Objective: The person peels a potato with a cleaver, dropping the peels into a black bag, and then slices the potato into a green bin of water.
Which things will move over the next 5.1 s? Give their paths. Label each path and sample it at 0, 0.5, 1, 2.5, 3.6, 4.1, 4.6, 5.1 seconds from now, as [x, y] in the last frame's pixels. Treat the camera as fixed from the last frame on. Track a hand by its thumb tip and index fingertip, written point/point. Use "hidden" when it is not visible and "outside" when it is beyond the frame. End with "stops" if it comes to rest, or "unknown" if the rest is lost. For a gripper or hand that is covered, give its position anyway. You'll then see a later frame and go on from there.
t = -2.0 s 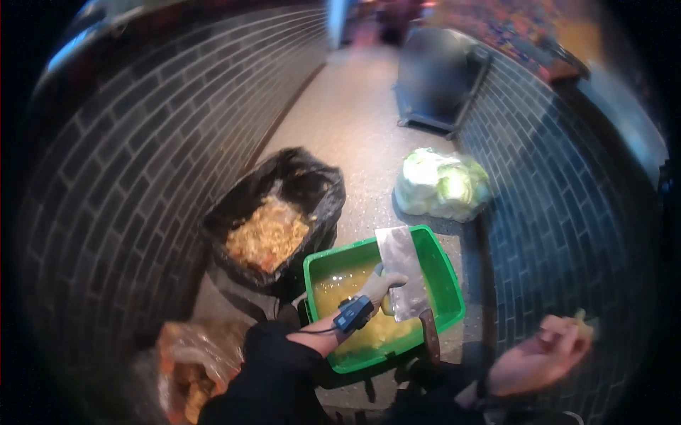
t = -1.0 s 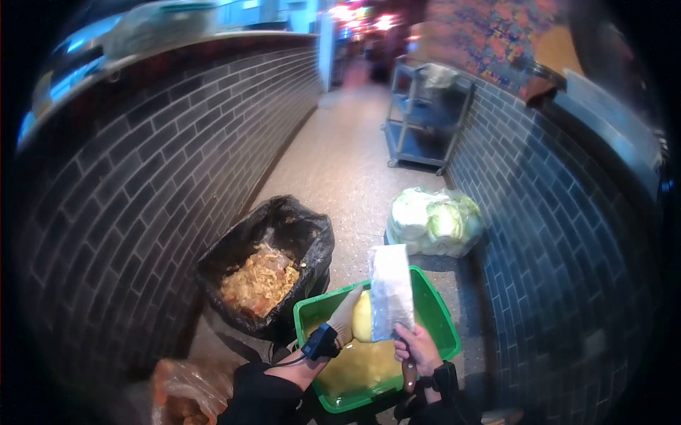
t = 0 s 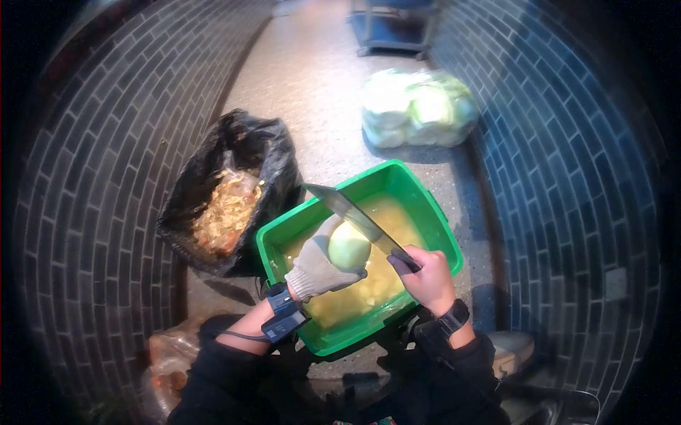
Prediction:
steel cleaver: [360, 222] [357, 220] [355, 215] [357, 212] [352, 205] [363, 218] [389, 224] [380, 280]
large peeled potato: [349, 246] [343, 253] [346, 253] [339, 262] [332, 273] [342, 292] [325, 273] [283, 275]
left hand: [363, 274]/[346, 211] [353, 272]/[345, 228] [365, 273]/[350, 235] [339, 252]/[337, 222] [332, 268]/[342, 233] [349, 286]/[356, 254] [310, 250]/[335, 248] [265, 254]/[288, 251]
right hand: [392, 260]/[396, 255] [374, 262]/[375, 257] [369, 262]/[371, 256] [384, 262]/[384, 254] [362, 264]/[366, 259] [375, 261]/[377, 260] [387, 273]/[389, 273] [374, 325]/[378, 326]

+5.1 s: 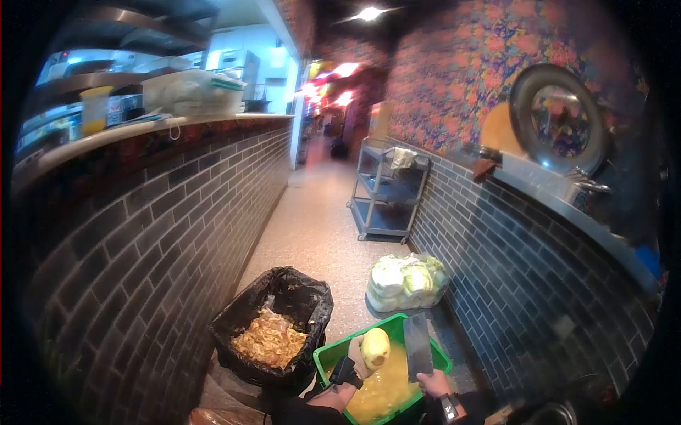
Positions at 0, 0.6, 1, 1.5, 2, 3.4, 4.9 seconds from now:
steel cleaver: [418, 351] [403, 342] [403, 335] [393, 339] [388, 343] [397, 336] [398, 354]
large peeled potato: [376, 347] [383, 355] [379, 349] [381, 353] [385, 360] [389, 354] [394, 377]
left hand: [367, 337]/[380, 335] [388, 343]/[389, 343] [385, 345]/[379, 333] [390, 356]/[380, 338] [395, 359]/[382, 346] [394, 348]/[388, 339] [403, 373]/[396, 363]
right hand: [418, 376]/[419, 378] [408, 369]/[412, 367] [407, 363]/[406, 359] [408, 360]/[409, 359] [404, 363]/[404, 364] [413, 356]/[412, 359] [414, 373]/[414, 375]

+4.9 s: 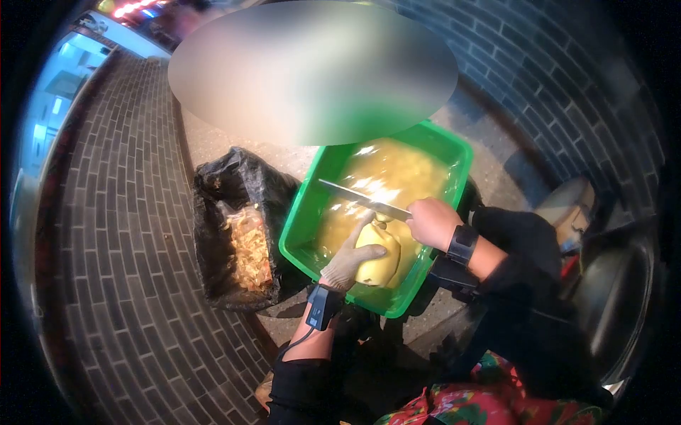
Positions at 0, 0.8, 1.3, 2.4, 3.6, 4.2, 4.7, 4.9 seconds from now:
steel cleaver: [365, 200] [349, 165] [353, 165] [332, 195] [339, 178] [332, 202] [347, 159] [349, 161]
large peeled potato: [377, 254] [356, 229] [338, 234] [343, 231] [335, 231] [352, 237] [350, 229] [342, 229]
left hand: [384, 250]/[372, 215] [345, 229]/[337, 203] [308, 219]/[344, 207] [363, 247]/[327, 208] [316, 228]/[335, 210] [357, 235]/[350, 214] [358, 228]/[342, 206] [331, 232]/[337, 203]
right hand: [409, 221]/[414, 221] [395, 205]/[397, 199] [400, 203]/[401, 198] [381, 223]/[381, 215] [386, 217]/[387, 210] [382, 222]/[379, 221] [384, 203]/[389, 203] [390, 203]/[391, 196]

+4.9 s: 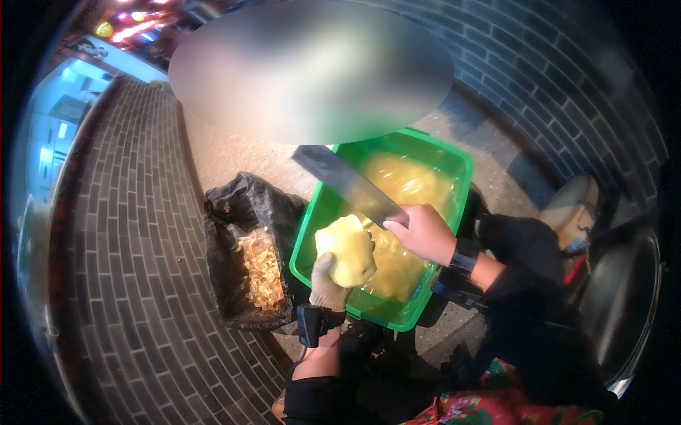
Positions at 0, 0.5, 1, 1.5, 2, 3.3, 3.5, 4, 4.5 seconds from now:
steel cleaver: [349, 185] [334, 214] [334, 211] [358, 194] [368, 184] [333, 229] [330, 222] [341, 208] [372, 192]
large peeled potato: [346, 251] [346, 260] [348, 259] [366, 257] [346, 261] [357, 262] [355, 263] [358, 263] [352, 250]
left hand: [334, 255]/[340, 226] [327, 257]/[347, 235] [335, 254]/[354, 235] [355, 254]/[371, 234] [322, 254]/[342, 234] [371, 279]/[356, 245] [363, 273]/[349, 239] [369, 270]/[345, 235] [343, 250]/[347, 224]
right hand: [391, 223]/[392, 215] [386, 241]/[383, 231] [379, 244]/[380, 237] [400, 224]/[404, 224] [397, 216]/[398, 214] [383, 250]/[384, 242] [380, 246]/[381, 239] [379, 244]/[383, 242] [392, 220]/[391, 213]

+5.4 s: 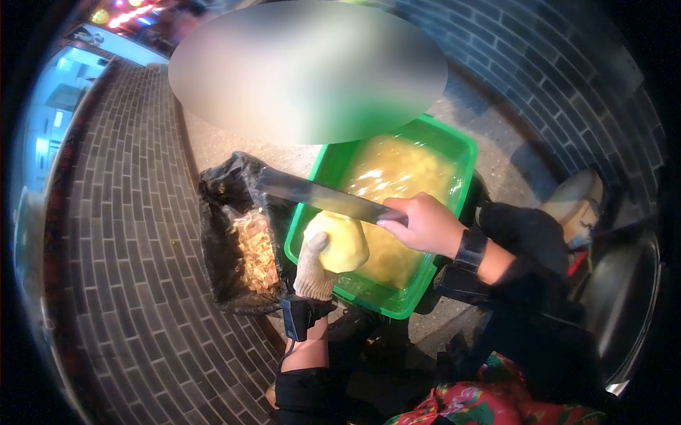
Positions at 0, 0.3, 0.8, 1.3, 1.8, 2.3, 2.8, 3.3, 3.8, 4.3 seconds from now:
steel cleaver: [326, 199] [323, 204] [358, 177] [365, 174] [362, 171] [340, 180] [349, 171] [337, 194] [360, 206] [376, 160]
large peeled potato: [336, 241] [345, 247] [354, 238] [342, 236] [330, 237] [341, 237] [335, 238] [341, 239] [344, 243] [358, 225]
left hand: [322, 236]/[331, 217] [326, 242]/[343, 224] [334, 232]/[343, 211] [322, 228]/[340, 210] [335, 227]/[339, 214] [332, 241]/[338, 211] [318, 249]/[331, 212] [325, 246]/[335, 213] [329, 245]/[346, 218] [346, 232]/[348, 205]
right hand: [384, 224]/[381, 214] [376, 231]/[379, 223] [379, 213]/[383, 210] [399, 206]/[402, 207] [398, 205]/[402, 203] [392, 215]/[390, 206] [393, 210]/[394, 202] [393, 221]/[392, 210] [385, 229]/[386, 221] [387, 212]/[390, 204]

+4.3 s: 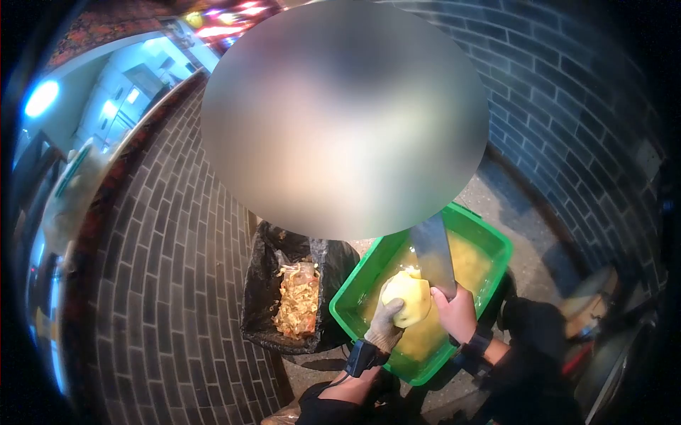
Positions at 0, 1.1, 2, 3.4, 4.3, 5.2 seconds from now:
steel cleaver: [433, 251] [420, 248] [405, 267] [451, 245] [422, 272] [421, 284]
large peeled potato: [406, 297] [405, 298] [404, 302] [419, 301] [420, 294] [416, 297]
left hand: [398, 301]/[401, 281] [389, 295]/[404, 278] [396, 294]/[412, 286] [404, 292]/[425, 286] [430, 307]/[417, 275] [433, 307]/[412, 284]
right hand: [433, 292]/[435, 286] [447, 292]/[448, 283] [438, 301]/[441, 290] [461, 286]/[461, 283] [459, 293]/[461, 289] [443, 298]/[442, 294]

